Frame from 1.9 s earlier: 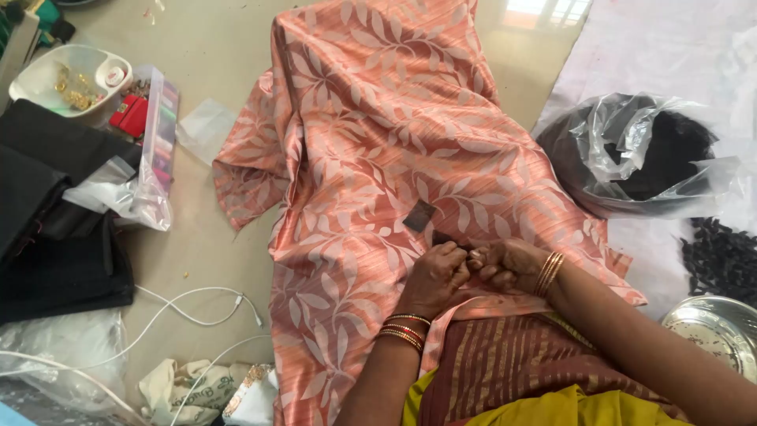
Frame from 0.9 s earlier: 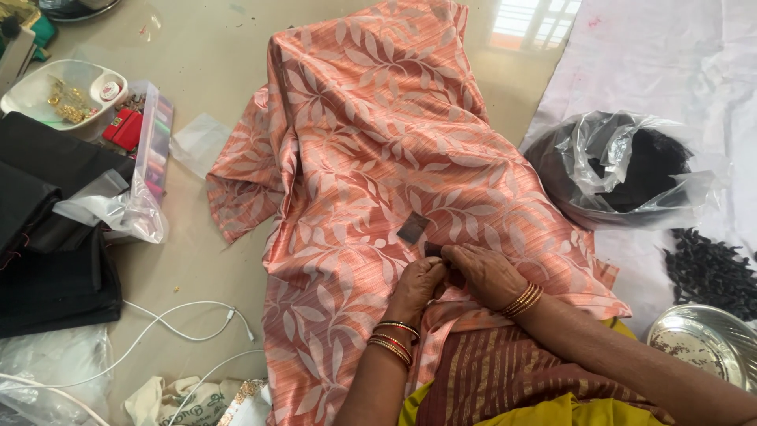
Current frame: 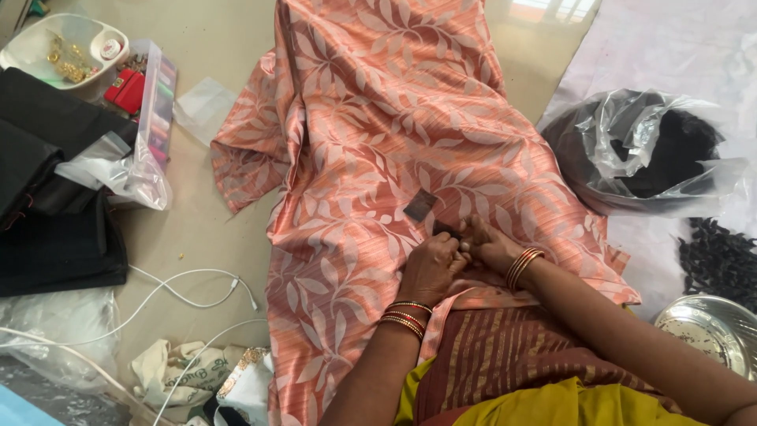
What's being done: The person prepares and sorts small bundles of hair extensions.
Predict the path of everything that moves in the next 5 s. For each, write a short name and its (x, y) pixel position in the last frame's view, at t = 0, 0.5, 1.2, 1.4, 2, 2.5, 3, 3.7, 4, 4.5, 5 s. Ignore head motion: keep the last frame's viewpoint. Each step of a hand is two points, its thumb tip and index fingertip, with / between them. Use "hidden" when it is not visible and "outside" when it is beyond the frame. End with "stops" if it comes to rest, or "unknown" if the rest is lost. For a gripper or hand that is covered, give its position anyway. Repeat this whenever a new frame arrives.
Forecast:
small twisted black fabric bundle: (462, 246) (442, 239) (457, 244) (456, 243) (451, 254) (438, 240) (433, 237) (651, 236) outside hidden hidden
left hand: (469, 259)/(454, 258) (437, 230)/(433, 251) (458, 253)/(450, 255) (476, 277)/(454, 261) (448, 264)/(444, 261) (440, 253)/(434, 249) (438, 252)/(425, 252) (452, 245)/(432, 250) (447, 246)/(428, 251) (405, 218)/(393, 202) (361, 207)/(377, 193)
right hand: (463, 248)/(458, 233) (449, 242)/(445, 218) (461, 246)/(467, 252) (453, 248)/(460, 261) (457, 267)/(460, 264) (435, 243)/(439, 254) (437, 249)/(433, 240) (649, 237)/(649, 229) outside outside (436, 193)/(435, 184)

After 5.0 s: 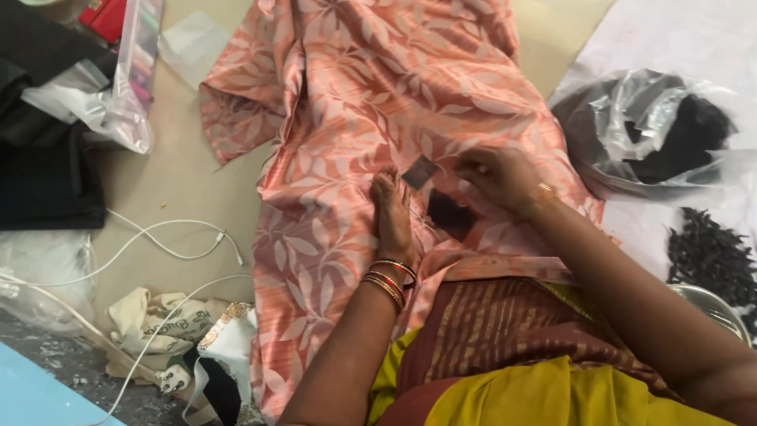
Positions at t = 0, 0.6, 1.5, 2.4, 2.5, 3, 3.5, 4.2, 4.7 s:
small sheer black fabric square: (419, 173) (427, 162) (419, 169) (361, 141) stops
sheer black fabric wrapper: hidden (443, 154) (424, 174) (420, 174) (425, 174) (421, 185) (421, 187) (429, 192) (429, 195)
left hand: (377, 179)/(393, 164) (382, 167)/(396, 158) (422, 175)/(424, 175) (424, 176)/(413, 154) (434, 182)/(425, 163) (420, 181)/(426, 170) (420, 180)/(427, 173) (427, 194)/(433, 179) (430, 207)/(439, 186)
right hand: (460, 171)/(458, 161) (460, 160)/(460, 152) (440, 175)/(440, 154) (445, 176)/(444, 173) (445, 180)/(445, 176) (547, 193)/(553, 180) (657, 315)/(676, 290) (617, 303)/(644, 274) (644, 309)/(675, 300)

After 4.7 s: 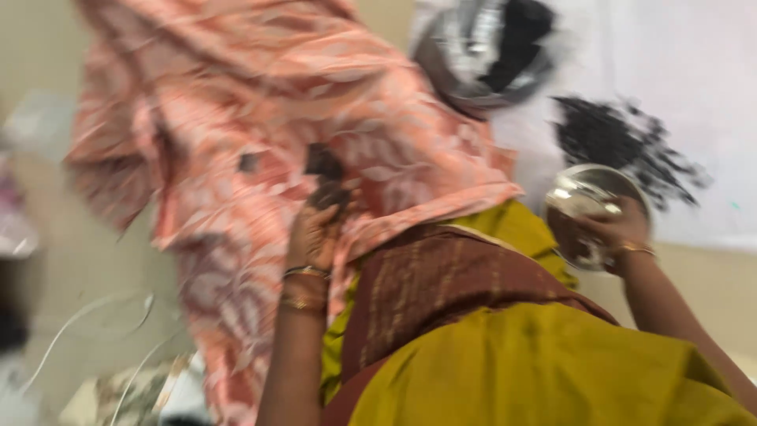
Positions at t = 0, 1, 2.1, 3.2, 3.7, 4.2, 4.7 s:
sheer black fabric wrapper: (331, 196) (339, 202) (340, 200) (344, 198) stops
left hand: (337, 208)/(338, 184) (348, 208)/(354, 183) (353, 202)/(358, 178) (344, 206)/(360, 182) (337, 202)/(358, 190) (352, 202)/(360, 185) (353, 201)/(359, 188)
right hand: (579, 220)/(604, 200) (343, 193)/(340, 158) (335, 190)/(327, 180) (367, 197)/(349, 193) (366, 189)/(361, 184) (363, 193)/(355, 187) (355, 197)/(349, 190)

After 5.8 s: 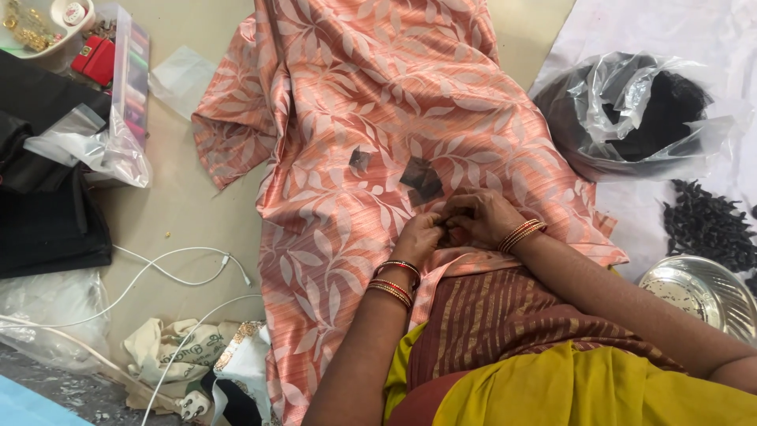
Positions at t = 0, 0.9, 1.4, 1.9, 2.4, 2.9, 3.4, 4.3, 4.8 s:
left hand: (443, 231)/(457, 225) (441, 208)/(442, 207) (444, 216)/(441, 215) (449, 222)/(446, 219) (454, 221)/(454, 219) (452, 216)/(451, 209) (450, 211)/(448, 207) stops
right hand: (452, 220)/(447, 211) (454, 213)/(451, 206) (455, 221)/(454, 212) (459, 219)/(446, 207) (459, 220)/(444, 215) (457, 211)/(454, 203) (457, 210)/(448, 204) (458, 222)/(448, 208) (459, 211)/(462, 207)

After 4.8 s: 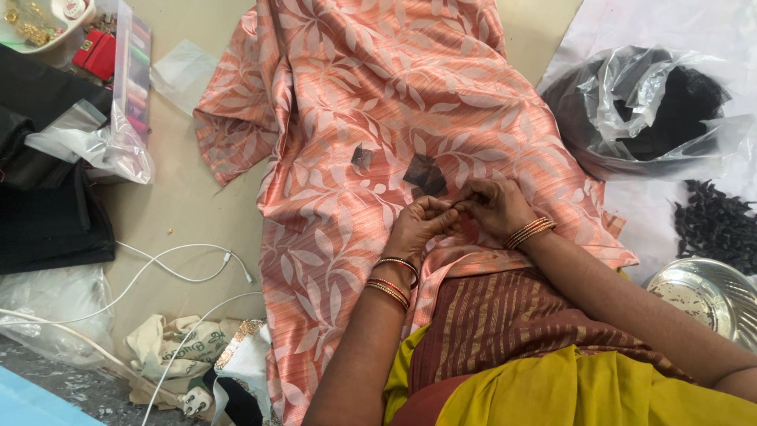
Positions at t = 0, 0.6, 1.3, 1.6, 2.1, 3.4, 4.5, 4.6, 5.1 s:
left hand: (451, 210)/(448, 208) (449, 207)/(443, 209) (450, 210)/(448, 209) (449, 210)/(447, 209) (449, 213)/(447, 215) (444, 202)/(449, 208) (449, 205)/(451, 216) (448, 204)/(453, 216) (454, 212)/(463, 219)
right hand: (462, 207)/(465, 202) (458, 223)/(450, 209) (458, 209)/(462, 207) (457, 209)/(453, 199) (460, 229)/(448, 208) (458, 218)/(451, 189) (456, 227)/(442, 182) (457, 222)/(443, 181) (456, 234)/(444, 181)

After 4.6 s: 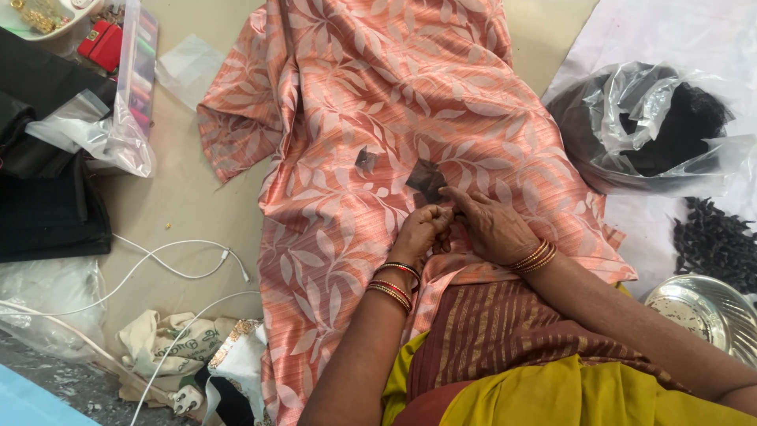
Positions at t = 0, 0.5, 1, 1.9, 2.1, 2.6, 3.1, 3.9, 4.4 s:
left hand: (450, 209)/(454, 221) (455, 217)/(464, 224) (458, 222)/(465, 215) (453, 206)/(456, 212) (448, 199)/(467, 211) (454, 209)/(456, 219) stops
right hand: (459, 227)/(447, 186) (457, 239)/(449, 186) (471, 226)/(453, 189) (465, 222)/(457, 182) (461, 223)/(451, 184) (470, 220)/(452, 184) (466, 217)/(458, 203) stops

